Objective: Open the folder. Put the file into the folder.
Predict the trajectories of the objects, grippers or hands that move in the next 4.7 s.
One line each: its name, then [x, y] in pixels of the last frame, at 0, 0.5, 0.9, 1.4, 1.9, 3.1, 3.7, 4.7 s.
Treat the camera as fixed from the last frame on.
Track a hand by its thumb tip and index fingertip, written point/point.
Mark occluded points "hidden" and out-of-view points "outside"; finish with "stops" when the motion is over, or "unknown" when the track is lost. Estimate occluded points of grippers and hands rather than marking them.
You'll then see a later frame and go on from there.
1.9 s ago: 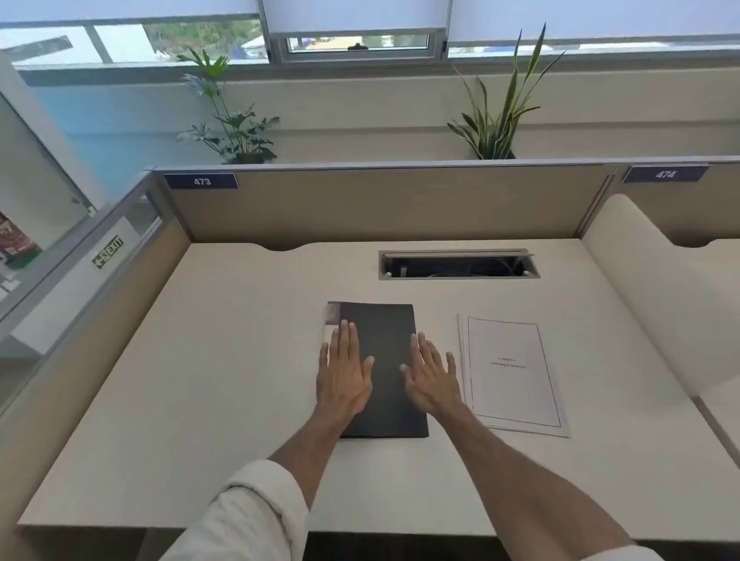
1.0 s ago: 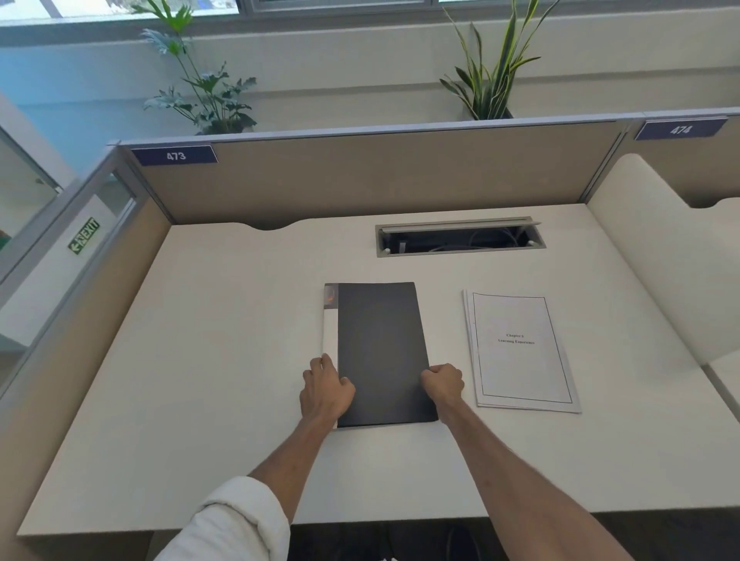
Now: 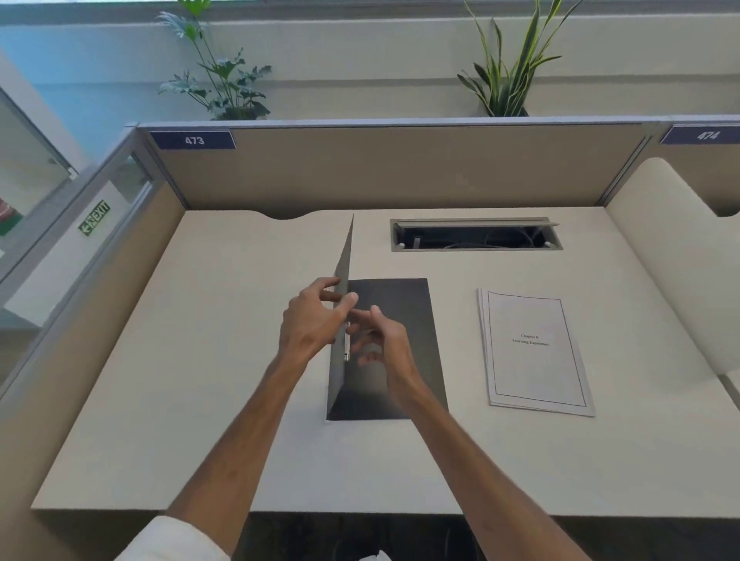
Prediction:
dark gray clip folder: [376, 345] [333, 344] stops
left hand: [353, 291]/[337, 276] [229, 328]/[233, 302] [242, 356]/[221, 327] [271, 368]/[254, 337] [339, 347]/[326, 317] [338, 344]/[347, 329] [331, 312]/[338, 308] [440, 330]/[431, 312]
right hand: [377, 308]/[347, 316] [353, 376]/[359, 342] [355, 381]/[366, 349] [360, 381]/[368, 349] [392, 349]/[398, 321] [388, 350]/[395, 322] [387, 350]/[395, 322] [505, 348]/[507, 324]

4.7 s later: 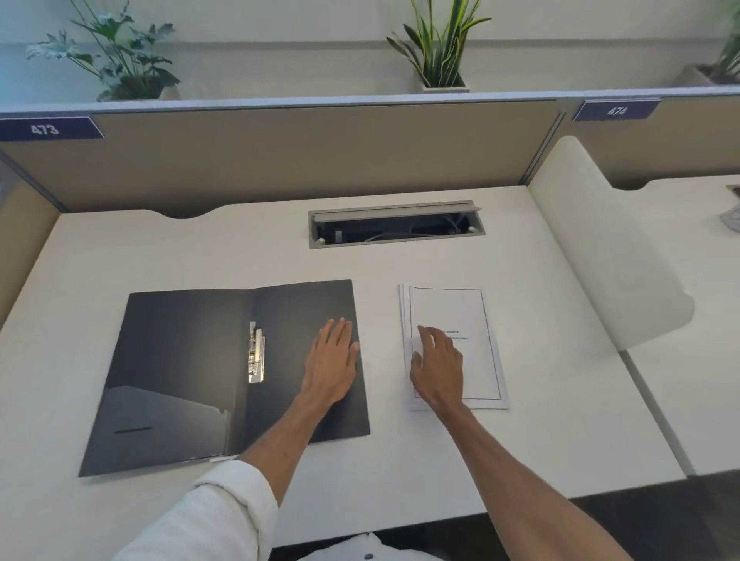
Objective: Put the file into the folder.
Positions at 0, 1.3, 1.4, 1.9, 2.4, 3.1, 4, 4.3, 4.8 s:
stack of white printed sheets: [452, 345] [451, 345] [450, 346] [446, 335] [358, 347] [307, 358] stops
left hand: [352, 340]/[346, 319] [409, 369]/[402, 336] [409, 368]/[402, 336] [396, 351]/[385, 330] [303, 373]/[302, 361] [243, 395]/[252, 387] [250, 408]/[254, 391] [254, 410]/[253, 393] [256, 411]/[255, 394]
right hand: [420, 352]/[424, 326] [493, 345]/[500, 338] [496, 349]/[495, 343] [489, 346]/[489, 340] [398, 350]/[396, 341] [348, 358]/[348, 352] [351, 363]/[353, 355] stops

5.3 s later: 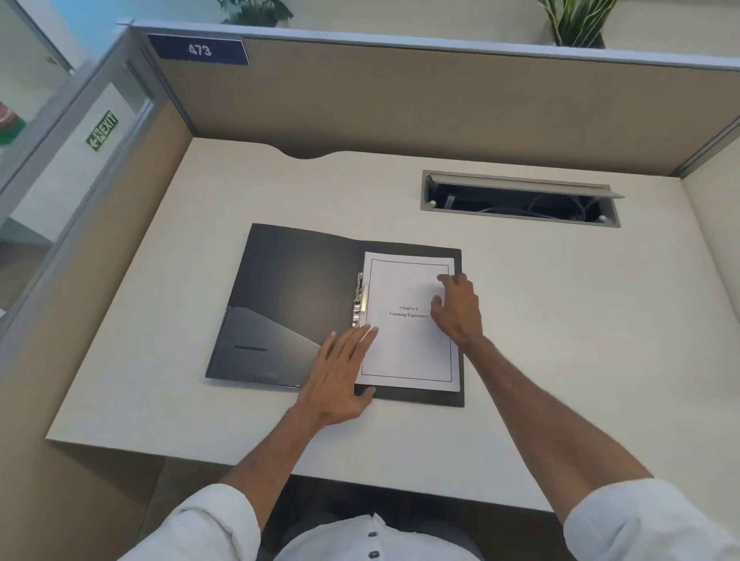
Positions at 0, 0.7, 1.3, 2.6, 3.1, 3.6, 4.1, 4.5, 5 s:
left hand: [374, 388]/[373, 329] [386, 386]/[392, 328] [385, 384]/[392, 328] [360, 353]/[358, 348] [365, 356]/[360, 344] [364, 357]/[360, 350] [353, 316]/[348, 291] [354, 292]/[355, 268] [353, 288]/[364, 265]
right hand: [441, 299]/[443, 279] [407, 269]/[414, 254] [408, 265]/[414, 252] [464, 350]/[461, 345] [465, 350]/[462, 350] [466, 351]/[461, 352] [412, 331]/[417, 296] [402, 329]/[406, 294] [400, 328]/[406, 294]

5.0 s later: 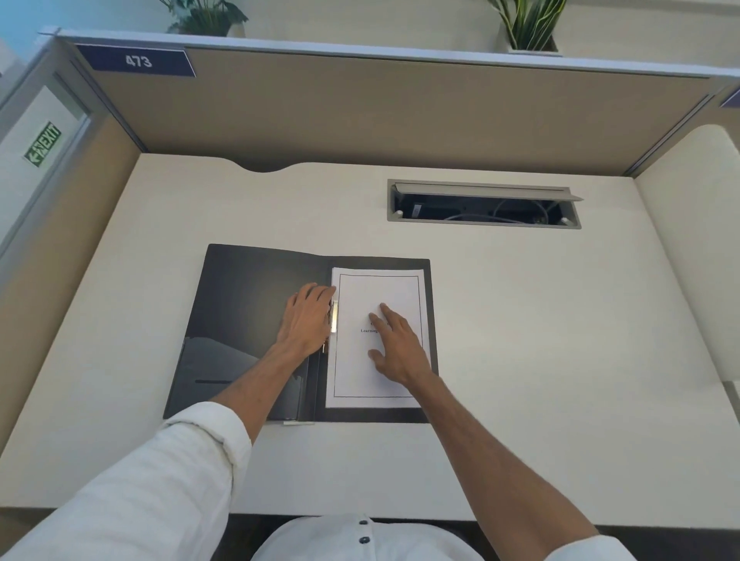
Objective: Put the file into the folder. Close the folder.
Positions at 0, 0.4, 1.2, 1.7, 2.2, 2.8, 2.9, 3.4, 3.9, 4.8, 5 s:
dark gray clip folder: [309, 333] [309, 333] [309, 333] [309, 333] [309, 333] [308, 339] [307, 336] [316, 336] [379, 337] stops
left hand: [321, 309]/[331, 283] [326, 310]/[328, 306] [328, 341]/[314, 306] [327, 342]/[312, 309] [264, 340]/[253, 311] [171, 348]/[179, 332] [168, 340]/[182, 326] [241, 322]/[264, 308] [368, 346]/[375, 313] [370, 375]/[366, 330] [363, 379]/[356, 331]
right hand: [372, 348]/[376, 311] [371, 348]/[375, 311] [372, 347]/[375, 310] [372, 348]/[375, 311] [324, 350]/[322, 309] [262, 376]/[259, 329] [265, 374]/[261, 326] [287, 333]/[288, 315] [427, 302]/[407, 319] [412, 359]/[413, 335] [386, 364]/[393, 329]

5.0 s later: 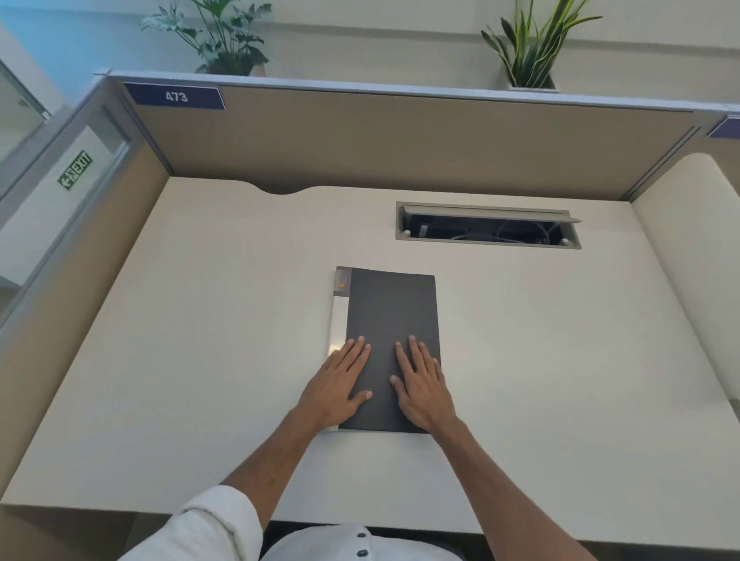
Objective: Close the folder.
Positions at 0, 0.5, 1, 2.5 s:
dark gray clip folder: [386, 347] [350, 316] [343, 278] [348, 235]
left hand: [372, 387]/[366, 341] [331, 346]/[321, 306] [322, 300]/[315, 266] [335, 245]/[331, 223]
right hand: [395, 373]/[401, 340] [357, 339]/[364, 307] [347, 295]/[355, 268] [359, 250]/[367, 225]

